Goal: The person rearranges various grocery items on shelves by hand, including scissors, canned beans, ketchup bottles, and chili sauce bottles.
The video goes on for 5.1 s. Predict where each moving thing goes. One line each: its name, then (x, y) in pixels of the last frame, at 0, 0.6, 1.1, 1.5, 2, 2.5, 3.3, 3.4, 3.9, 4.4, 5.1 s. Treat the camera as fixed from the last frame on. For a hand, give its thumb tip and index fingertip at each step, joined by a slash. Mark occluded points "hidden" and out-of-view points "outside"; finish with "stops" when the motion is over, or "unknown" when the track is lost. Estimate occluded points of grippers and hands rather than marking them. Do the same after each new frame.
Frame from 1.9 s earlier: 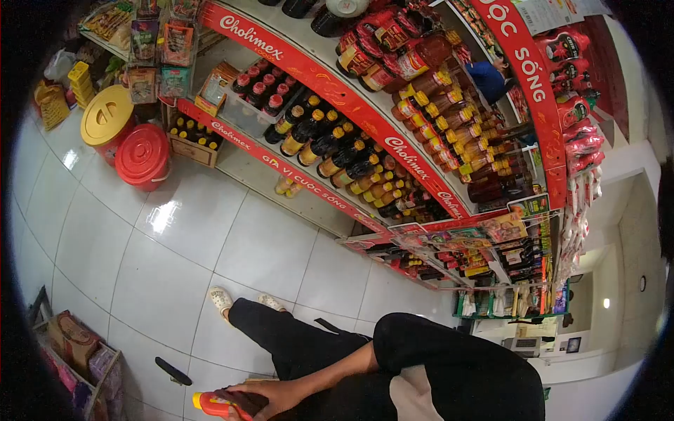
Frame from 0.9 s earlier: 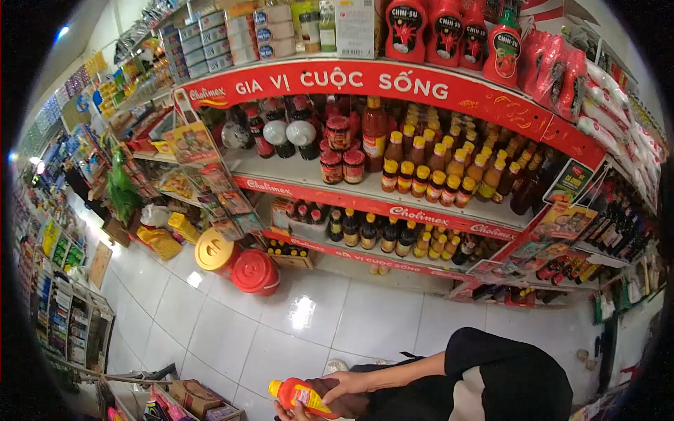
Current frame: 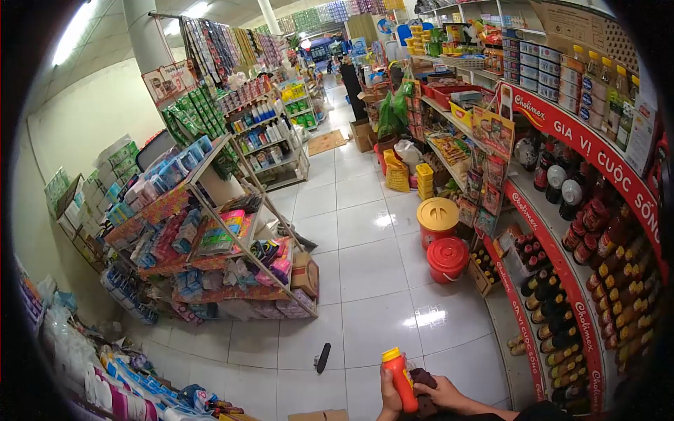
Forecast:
orange chili sauce bottle with yellow cap: (400, 381) (423, 402) (383, 371) (383, 368) (403, 369) (413, 363) (432, 373) (432, 372) (431, 372) (432, 371) (426, 374)
dark brown cloth: (423, 385) (425, 376) (405, 379) (412, 375) (457, 367) (463, 377) (462, 398) (461, 398) (459, 400) (457, 401) (452, 403)
left hand: (385, 369)/(400, 357) (401, 370)/(419, 368) (370, 359)/(390, 362) (368, 350)/(384, 352) (382, 356)/(399, 350) (395, 346)/(404, 345) (426, 370)/(415, 351) (428, 370)/(416, 351) (429, 372)/(415, 352) (430, 373)/(417, 351) (414, 365)/(415, 354)
right hand: (415, 387)/(413, 381) (414, 381)/(425, 355) (394, 396)/(401, 369) (416, 383)/(409, 365) (464, 365)/(463, 355) (465, 373)/(465, 351) (449, 401)/(451, 372) (448, 401)/(452, 372) (447, 402)/(452, 372) (446, 402)/(454, 373) (441, 403)/(448, 375)

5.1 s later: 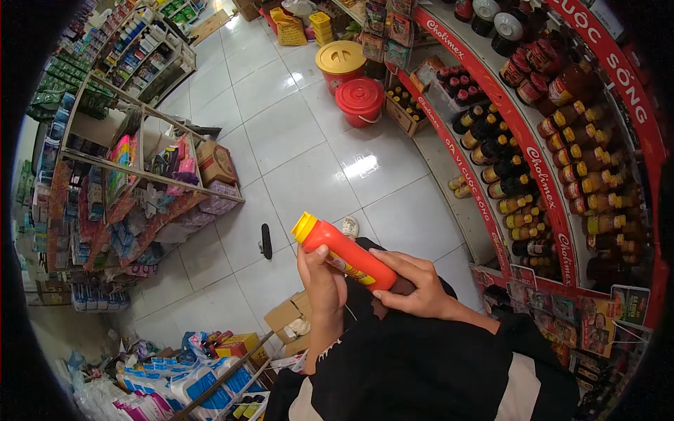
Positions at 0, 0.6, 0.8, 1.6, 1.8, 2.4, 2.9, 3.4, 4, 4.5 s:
orange chili sauce bottle with yellow cap: (344, 254) (349, 251) (360, 255) (600, 158) hidden hidden hidden hidden hidden hidden
dark brown cloth: (394, 292) (399, 286) (414, 289) (591, 238) (588, 250) (580, 244) (573, 232) (569, 232) (543, 237) (529, 231)
left hand: (321, 246)/(321, 226) (341, 244)/(321, 223) (341, 240)/(338, 225) (628, 186)/(611, 133) unknown
right hand: (380, 292)/(375, 251) (381, 291)/(376, 251) (395, 298)/(392, 257) (591, 236)/(601, 215) (592, 242)/(594, 227) (586, 231)/(584, 224) (577, 218)/(574, 212) (574, 215)/(570, 211) (556, 218)/(551, 217) (536, 230)/(530, 222)

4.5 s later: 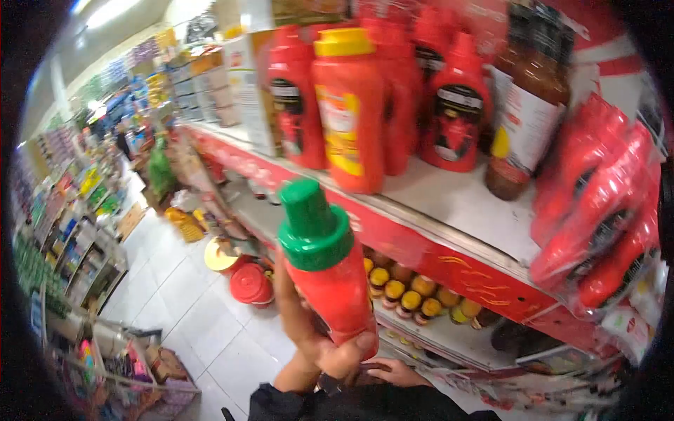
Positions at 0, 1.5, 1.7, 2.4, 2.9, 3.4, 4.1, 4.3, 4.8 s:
dark brown cloth: (363, 377) (364, 331) (332, 371) (320, 378) (337, 380) (388, 367) (326, 364) (328, 346) (349, 360)
Chin-Su ketchup bottle with green cap: (329, 276) (348, 348) (300, 321) (308, 331) (304, 336) (341, 351) (279, 326) (306, 326) (303, 331)
left hand: (370, 336)/(289, 248) (357, 371)/(348, 318) (299, 355)/(295, 300) (304, 361)/(283, 313) (319, 361)/(277, 313) (356, 380)/(325, 317) (280, 348)/(264, 304) (309, 345)/(291, 313) (325, 346)/(271, 314)
right hand: (370, 374)/(366, 366) (352, 333)/(385, 301) (333, 384)/(339, 347) (322, 390)/(325, 345) (338, 392)/(339, 347) (365, 361)/(368, 314) (321, 389)/(312, 348) (332, 364)/(313, 325) (341, 387)/(329, 325)

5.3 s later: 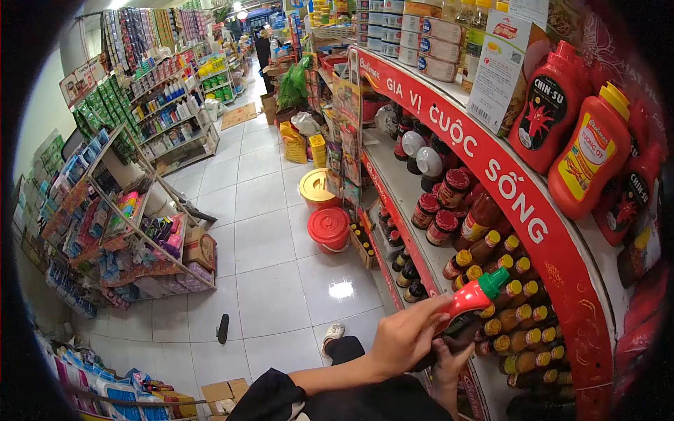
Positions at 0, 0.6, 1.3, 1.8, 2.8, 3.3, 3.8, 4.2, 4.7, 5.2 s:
dark brown cloth: (455, 337) (477, 346) (438, 341) (513, 387) (471, 364) (457, 356) (432, 354) (426, 350) (423, 350) (376, 344)
Chin-Su ketchup bottle with green cap: (461, 305) (461, 324) (462, 307) (561, 318) (627, 205) (627, 205) (627, 205) (627, 205) (627, 205) hidden
left hand: (440, 316)/(446, 296) (457, 354)/(456, 306) (451, 320)/(454, 289) (553, 357)/(569, 284) (609, 384)/(606, 380) (569, 404)/(562, 420) (555, 416)/outside (560, 414)/outside (566, 409)/outside outside
right hand: (428, 342)/(464, 322) (500, 346)/(509, 285) (420, 346)/(447, 308) (514, 374)/(547, 351) (473, 367)/(482, 357) (448, 354)/(454, 345) (421, 363)/(423, 351) (417, 363)/(418, 351) (413, 362)/(414, 352) (369, 345)/(367, 340)

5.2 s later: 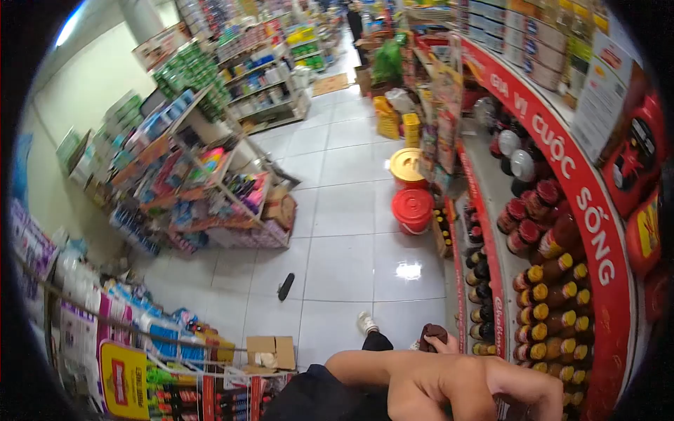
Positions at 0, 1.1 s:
dark brown cloth: (433, 337) outside
right hand: (427, 337)/(426, 332) outside

